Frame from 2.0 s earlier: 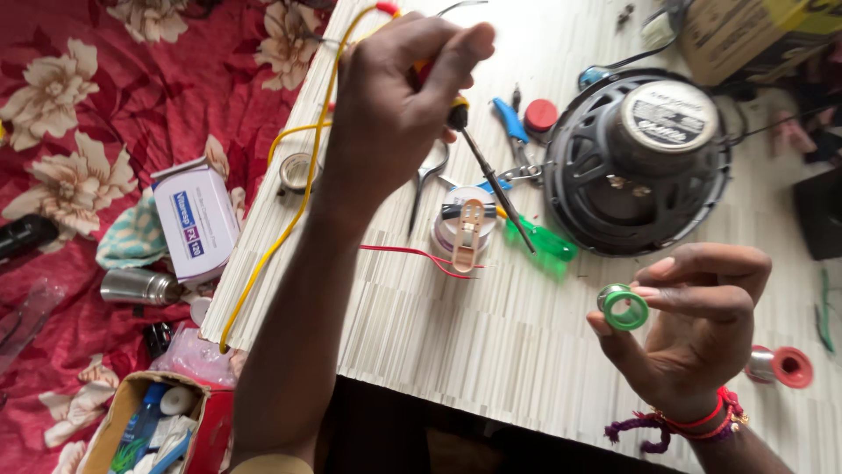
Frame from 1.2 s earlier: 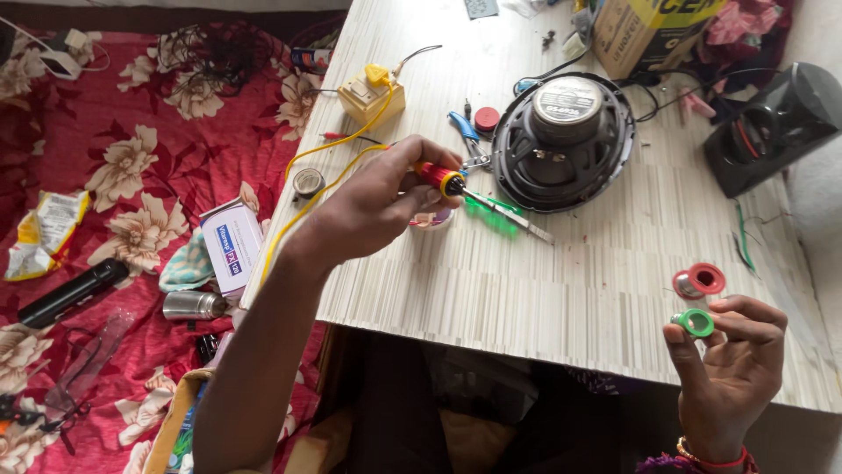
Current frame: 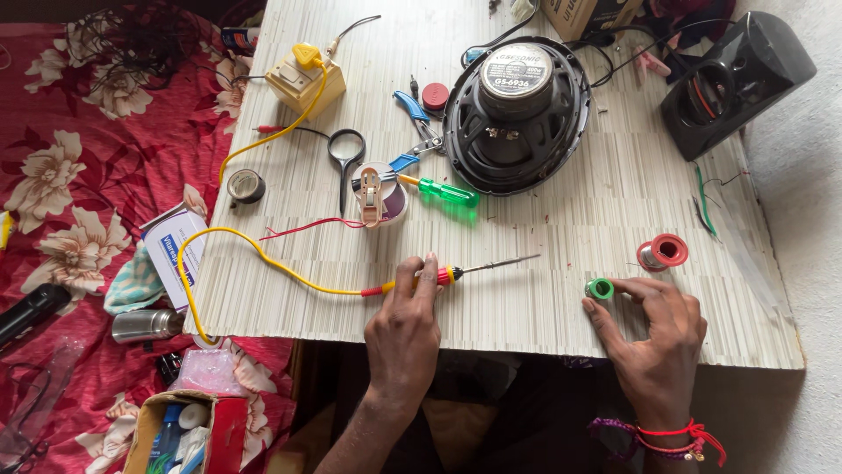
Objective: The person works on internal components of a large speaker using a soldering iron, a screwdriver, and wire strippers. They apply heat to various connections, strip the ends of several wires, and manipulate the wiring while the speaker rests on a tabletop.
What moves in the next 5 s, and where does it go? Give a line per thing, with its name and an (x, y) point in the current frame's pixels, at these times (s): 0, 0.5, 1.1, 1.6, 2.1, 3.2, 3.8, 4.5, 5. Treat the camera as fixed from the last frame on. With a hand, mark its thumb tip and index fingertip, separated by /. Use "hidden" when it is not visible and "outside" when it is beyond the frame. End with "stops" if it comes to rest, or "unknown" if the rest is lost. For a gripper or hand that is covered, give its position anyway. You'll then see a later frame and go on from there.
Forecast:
pair of thin red wires: (316, 222) (316, 222) (316, 222) (316, 222) (329, 232) (358, 247) (356, 229) stops
white and purple bottle with clothespin taped on top: (378, 196) (378, 196) (378, 196) (378, 196) (372, 214) (368, 208) (368, 205) stops
left hand: (422, 297)/(427, 261) (435, 294)/(426, 259) (404, 308)/(375, 264) (332, 256)/(302, 221) (346, 240)/(333, 220) (348, 245)/(346, 241) (344, 229)/(347, 222) stops
right hand: (589, 306)/(616, 286) (589, 314)/(621, 283) (596, 302)/(623, 286) (429, 226)/(397, 200) (390, 214)/(354, 185) (383, 214)/(356, 184) (382, 211)/(358, 182) (384, 208)/(358, 181) (388, 206)/(363, 175)

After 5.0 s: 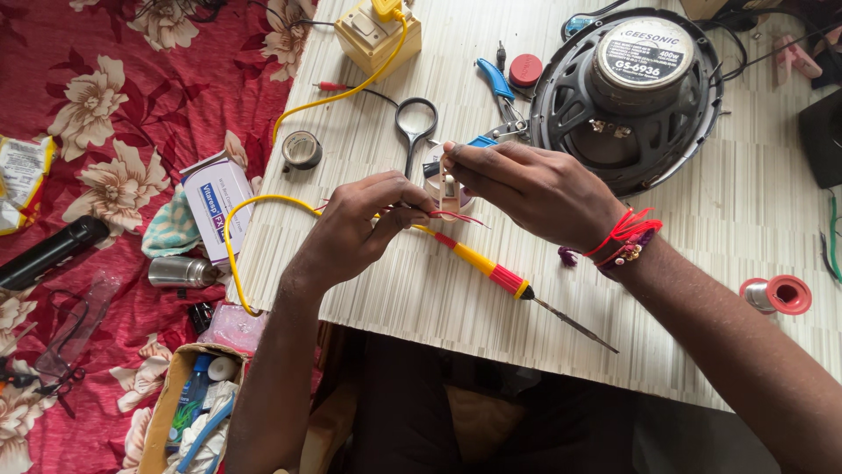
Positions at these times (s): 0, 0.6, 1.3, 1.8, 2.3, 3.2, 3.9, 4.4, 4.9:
red and yellow soldering iron: (521, 288) (521, 288) (521, 288) (525, 291) (450, 295) (558, 227) (305, 181) (286, 144) (357, 172)
green solder spool: (695, 328) (695, 328) (695, 328) (702, 336) (663, 324) (606, 243) (586, 257) (401, 278) (454, 212)
pair of thin red wires: (432, 212) (402, 222) stops
white and purple bottle with clothespin taped on top: (450, 188) (464, 199) (464, 199) (464, 199) (464, 199) (464, 199) (464, 199) (370, 230) (416, 213)
left hand: (423, 217)/(425, 207) (450, 280)/(439, 253) (536, 329)/(548, 266) (519, 308)/(541, 283) (468, 321)/(482, 272) (580, 247)/(563, 161) (313, 209)/(309, 179) (304, 172)/(292, 147) (392, 215)/(365, 196)
right hand: (471, 196)/(449, 156) (524, 204)/(498, 148) (705, 373)/(743, 316) (684, 353)/(712, 316) (651, 342)/(664, 302) (612, 260)/(603, 227) (595, 277)/(582, 245) (411, 300)/(392, 270) (451, 235)/(446, 202)

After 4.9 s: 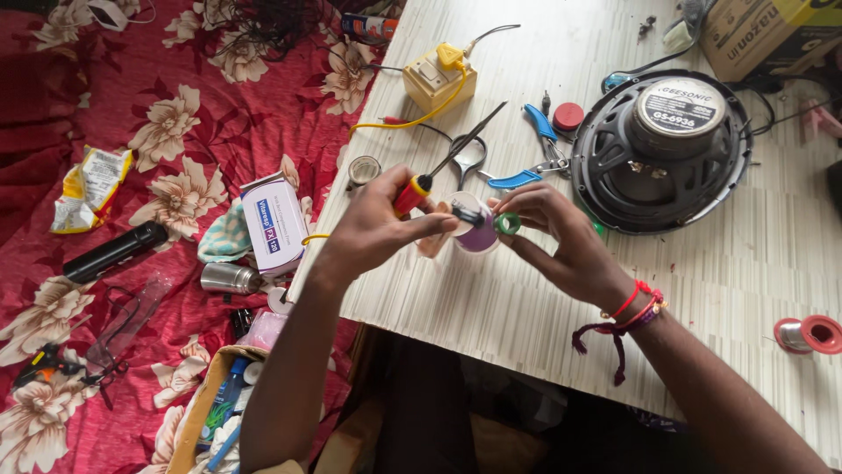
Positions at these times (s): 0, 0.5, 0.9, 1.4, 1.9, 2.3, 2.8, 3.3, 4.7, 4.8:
red and yellow soldering iron: (420, 186) (472, 161) (439, 129) (479, 91) (506, 119) (510, 122) (512, 127) stops
green solder spool: (507, 224) (587, 218) (593, 231) (600, 229) (594, 238) (587, 243) (583, 245) (582, 244) (547, 279) (547, 278)
white and purple bottle with clothespin taped on top: (471, 224) (487, 208) (484, 199) stops
left hand: (454, 221)/(428, 205) (513, 190)/(473, 182) (458, 153)/(432, 151) (464, 100)/(478, 76) (500, 109)/(503, 106) (500, 111)/(506, 112) (502, 115)/(507, 117) (506, 121)/(508, 121) (508, 125)/(520, 120) (507, 123)/(519, 119)
right hand: (504, 243)/(503, 213) (585, 236)/(587, 202) (591, 248)/(595, 218) (590, 247)/(606, 217) (588, 254)/(601, 220) (581, 260)/(590, 227) (578, 263)/(589, 228) (577, 261)/(589, 227) (549, 294)/(555, 264) (548, 296)/(555, 266)

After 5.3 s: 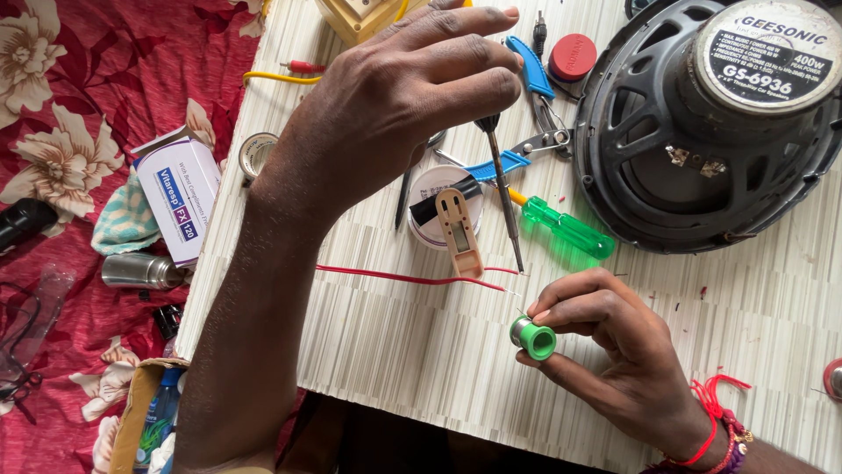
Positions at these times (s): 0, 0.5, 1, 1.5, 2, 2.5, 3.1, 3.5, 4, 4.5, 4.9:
red and yellow soldering iron: (484, 115) (483, 118) (485, 120) (486, 123) (490, 128) (494, 131) (489, 126) (491, 129) stops
green solder spool: (533, 338) (532, 339) (531, 340) (529, 340) (528, 341) (530, 343) (530, 343) (529, 343) (542, 333) (547, 318) (548, 316)
left hand: (477, 101)/(492, 97) (476, 107)/(487, 102) (477, 110)/(490, 103) (478, 110)/(493, 103) (483, 112)/(496, 109) (488, 117)/(500, 113) (482, 110)/(496, 105) (486, 113)/(500, 110) (487, 116)/(502, 110) stops
right hand: (535, 357)/(542, 324) (534, 358)/(539, 327) (535, 358)/(537, 326) (532, 359)/(537, 325) (533, 359)/(535, 325) (533, 359)/(535, 328) (534, 361)/(536, 327) (533, 361)/(535, 327) (538, 357)/(549, 320) (540, 339)/(559, 299) (541, 337)/(560, 297)

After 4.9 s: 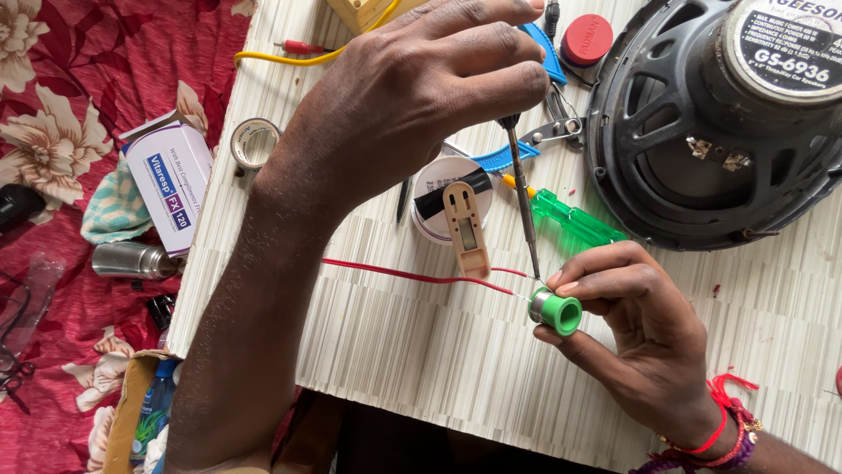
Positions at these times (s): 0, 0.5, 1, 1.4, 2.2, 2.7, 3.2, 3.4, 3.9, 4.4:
red and yellow soldering iron: (507, 115) (504, 113) (504, 112) (501, 92) (386, 430) (436, 408) (446, 401) stops
green solder spool: (556, 311) (553, 310) (553, 309) (561, 313) (658, 293) (599, 272) (565, 278) (563, 278) (560, 284) (555, 286)
left hand: (502, 99)/(516, 90) (503, 99)/(516, 90) (499, 96)/(517, 86) (492, 73)/(511, 64) (408, 442)/(350, 424) (449, 423)/(423, 412) (459, 420)/(436, 411) (462, 418)/(438, 409) stops
right hand: (548, 332)/(570, 292) (547, 331)/(567, 289) (545, 331)/(566, 291) (552, 336)/(575, 295) (636, 315)/(673, 274) (610, 297)/(601, 241) (580, 298)/(569, 260) (578, 299)/(566, 260) (577, 301)/(560, 269) (574, 304)/(553, 274)

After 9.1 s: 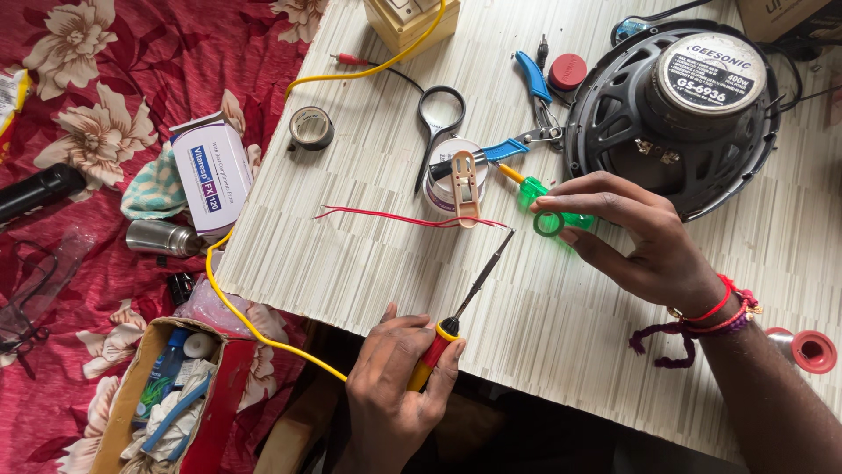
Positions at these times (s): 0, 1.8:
red and yellow soldering iron: (447, 330) outside
green solder spool: (547, 221) (639, 349)
left hand: (459, 348)/(438, 341) outside
right hand: (564, 238)/(543, 207) (720, 178)/(708, 154)

